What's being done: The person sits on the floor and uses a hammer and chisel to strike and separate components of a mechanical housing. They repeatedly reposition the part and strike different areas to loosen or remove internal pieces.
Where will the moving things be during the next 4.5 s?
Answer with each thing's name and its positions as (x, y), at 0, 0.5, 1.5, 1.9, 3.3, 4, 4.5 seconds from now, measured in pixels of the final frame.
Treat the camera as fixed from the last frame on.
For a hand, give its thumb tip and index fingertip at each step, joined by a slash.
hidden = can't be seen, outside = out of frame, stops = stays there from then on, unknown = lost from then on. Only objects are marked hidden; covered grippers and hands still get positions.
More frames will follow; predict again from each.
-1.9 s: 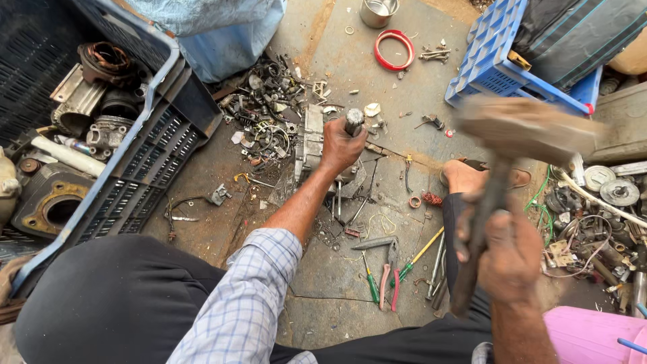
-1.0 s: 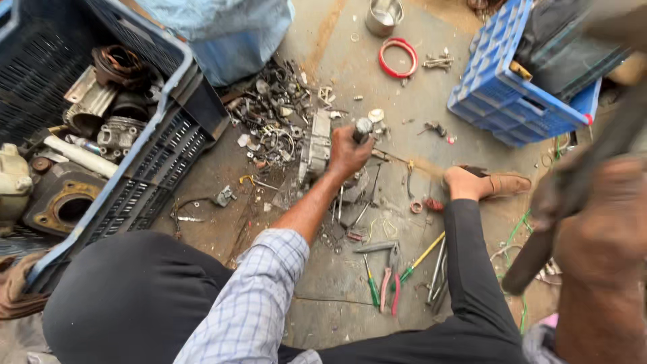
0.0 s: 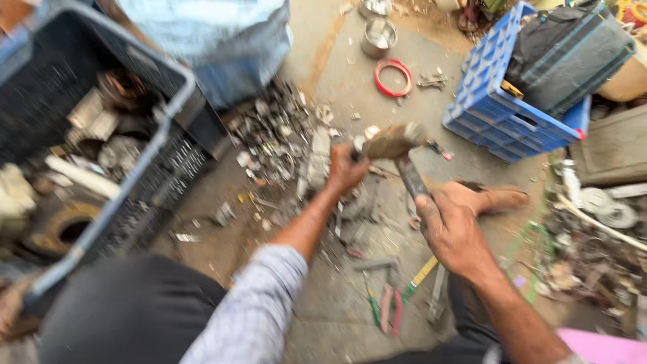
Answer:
sledge hammer with metal handle: (408, 172) (405, 154) (419, 279) (418, 277) (420, 273) (414, 274) (411, 276)
long steel chisel: (356, 155) (359, 149) (374, 265) (384, 289) stops
grey metal engine housing: (326, 167) (326, 167) (326, 167) (326, 167) (317, 156) (345, 175) (340, 178)
left hand: (372, 153)/(367, 150) (367, 150)/(360, 156) (376, 270)/(371, 259) (379, 263)/(384, 247) (308, 169)/(302, 154) (321, 180)/(322, 177) (321, 187)/(313, 176)
right hand: (426, 195)/(428, 202) (426, 183)/(431, 194) (408, 267)/(408, 274) (406, 266)/(406, 274) (406, 268)/(407, 275) (399, 269)/(401, 278) (397, 271)/(399, 280)

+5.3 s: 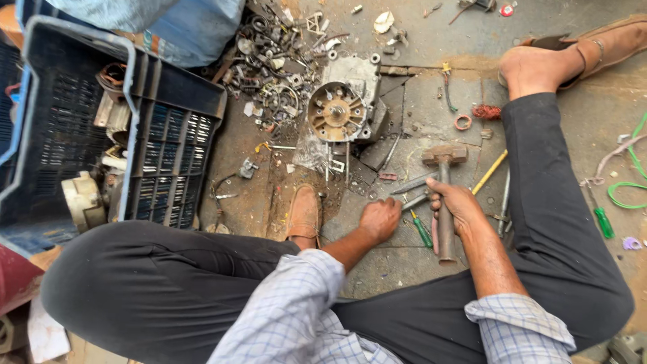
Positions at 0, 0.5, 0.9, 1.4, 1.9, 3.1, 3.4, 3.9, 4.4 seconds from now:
sledge hammer with metal handle: (445, 185) (443, 183) (440, 182) (442, 180) (441, 178) (436, 36) (412, 79) (392, 17) (324, 99)
long steel chisel: (396, 211) (376, 227) (306, 107) (290, 83) (292, 84) (326, 92) (304, 87) (293, 83) (303, 89)
left hand: (391, 217)/(390, 209) (382, 236)/(380, 228) (323, 125)/(319, 121) (310, 72)/(297, 88) (315, 76)/(307, 91) (352, 86)/(346, 101) (332, 77)/(330, 86) (323, 74)/(322, 84) (326, 76)/(325, 86)
right hand: (427, 180)/(430, 190) (428, 178)/(433, 188) (426, 178)/(429, 187) (426, 177)/(429, 187) (427, 176)/(430, 185) (394, 119)/(399, 96) (420, 104)/(422, 131) (371, 81)/(373, 86) (346, 120)/(353, 113)

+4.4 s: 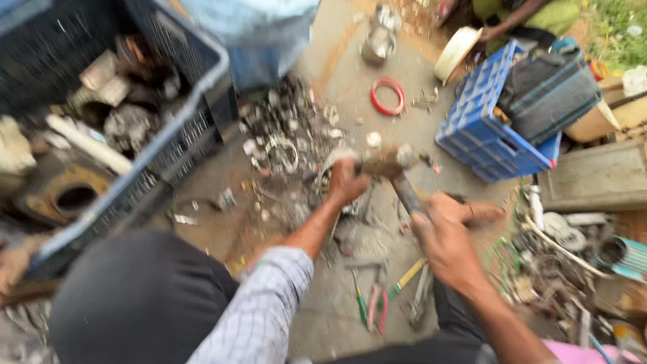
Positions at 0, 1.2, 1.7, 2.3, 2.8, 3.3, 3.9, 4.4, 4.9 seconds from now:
sledge hammer with metal handle: (406, 194) (387, 283) (381, 287) (377, 287) (377, 288) (373, 286) stops
long steel chisel: (356, 170) (305, 168) (331, 174) (354, 189) (361, 209) (335, 200) (336, 192) (293, 188) (330, 185)
grey metal engine housing: (342, 180) (341, 180) (359, 186) (383, 202) (382, 200) (366, 206) (372, 201) (338, 181) (366, 184)
left hand: (367, 167)/(361, 173) (318, 168)/(309, 181) (344, 176)/(333, 187) (377, 192)/(363, 197) (393, 217)/(375, 208) (351, 198)/(343, 194) (354, 187)/(340, 199) (308, 180)/(302, 193) (338, 185)/(332, 194)
right hand: (423, 217)/(423, 213) (375, 281)/(382, 294) (368, 282)/(373, 292) (363, 287)/(366, 296) stops

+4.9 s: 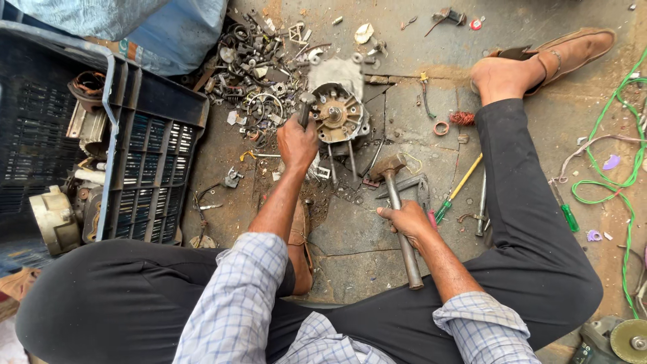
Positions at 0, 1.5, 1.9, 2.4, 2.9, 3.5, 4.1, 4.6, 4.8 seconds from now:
sledge hammer with metal handle: (395, 200) (395, 200) (398, 199) (395, 199) (406, 176) (417, 230) (414, 237) (413, 229) (411, 228)
long steel chisel: (301, 121) (315, 126) (359, 163) (343, 169) (352, 163) (350, 164) (349, 157) stops
left hand: (308, 117)/(310, 129) (339, 114)/(326, 134) (377, 181)/(370, 181) (343, 198)/(351, 190) (360, 190)/(361, 184) (356, 191)/(359, 181) (357, 183)/(359, 173) (355, 183)/(352, 175) (349, 185)/(352, 176)
right hand: (379, 212)/(390, 218) (378, 211)/(389, 218) (380, 212)/(390, 218) (378, 211)/(390, 219) (391, 194)/(401, 198) (419, 237)/(413, 214) (406, 241)/(415, 225) (404, 236)/(411, 220) (403, 236)/(411, 220)

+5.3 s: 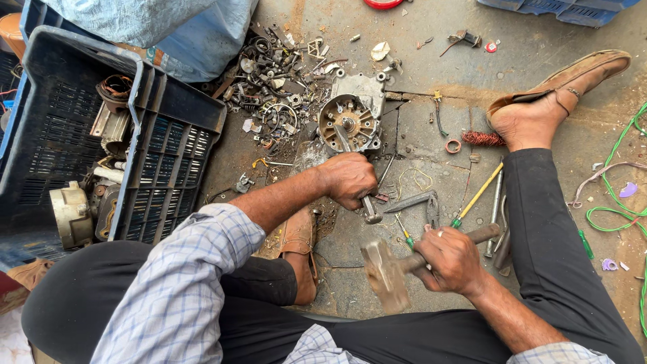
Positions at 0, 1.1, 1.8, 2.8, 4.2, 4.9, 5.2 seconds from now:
sledge hammer with metal handle: (417, 261) (404, 292) (413, 254) (411, 248) (416, 248) (412, 239) (403, 233)
long steel chisel: (356, 173) (348, 169) (304, 161) (274, 120) (327, 158) (390, 217) (391, 225)
grey metal engine housing: (352, 114) (352, 114) (339, 97) (338, 98) (350, 132) stops
left hand: (358, 198)/(356, 192) (348, 195)/(349, 189) (316, 176)/(312, 171) (304, 108)/(294, 100) (346, 155)/(339, 157) (404, 244)/(411, 232) (404, 254)/(413, 242)
right hand: (408, 262)/(418, 247) (410, 296)/(409, 271) (402, 264)/(416, 248) (397, 255)/(414, 247) (400, 256)/(413, 247) (395, 249)/(400, 237) (381, 239)/(374, 223)

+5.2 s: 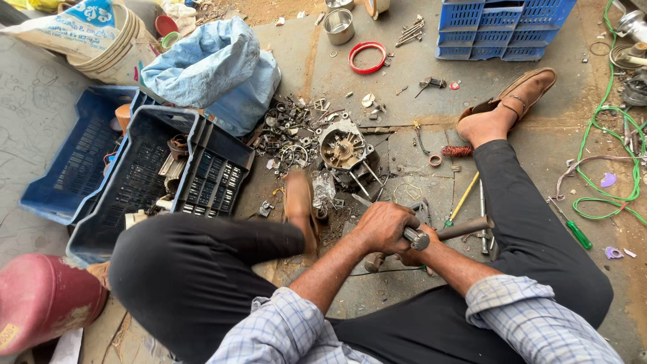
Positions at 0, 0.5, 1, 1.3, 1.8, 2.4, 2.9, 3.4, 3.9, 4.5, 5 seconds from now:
sledge hammer with metal handle: (417, 246) (409, 246) (399, 256) (445, 238) (436, 239) (447, 256) (434, 239) (530, 274) (472, 249) (472, 251) (407, 247)
long steel chisel: (390, 218) (370, 210) (357, 174) (386, 190) (388, 184) (392, 177) stops
left hand: (404, 242)/(411, 232) (381, 236)/(389, 224) (377, 191)/(370, 185) (403, 213)/(401, 204) (405, 205)/(407, 197) (404, 192)/(407, 186) (402, 185)/(403, 177) (407, 187)/(406, 179) (410, 186)/(409, 179) (406, 190)/(410, 183) (407, 184)/(412, 172)
right hand: (396, 252)/(389, 239) (395, 262)/(404, 252) (387, 268)/(394, 253) (427, 250)/(427, 240) (439, 250)/(422, 248) (466, 256)/(433, 247) (455, 251)/(432, 250) (543, 299)/(498, 269) (477, 265)/(455, 250) (468, 270)/(457, 253) (405, 246)/(402, 248)

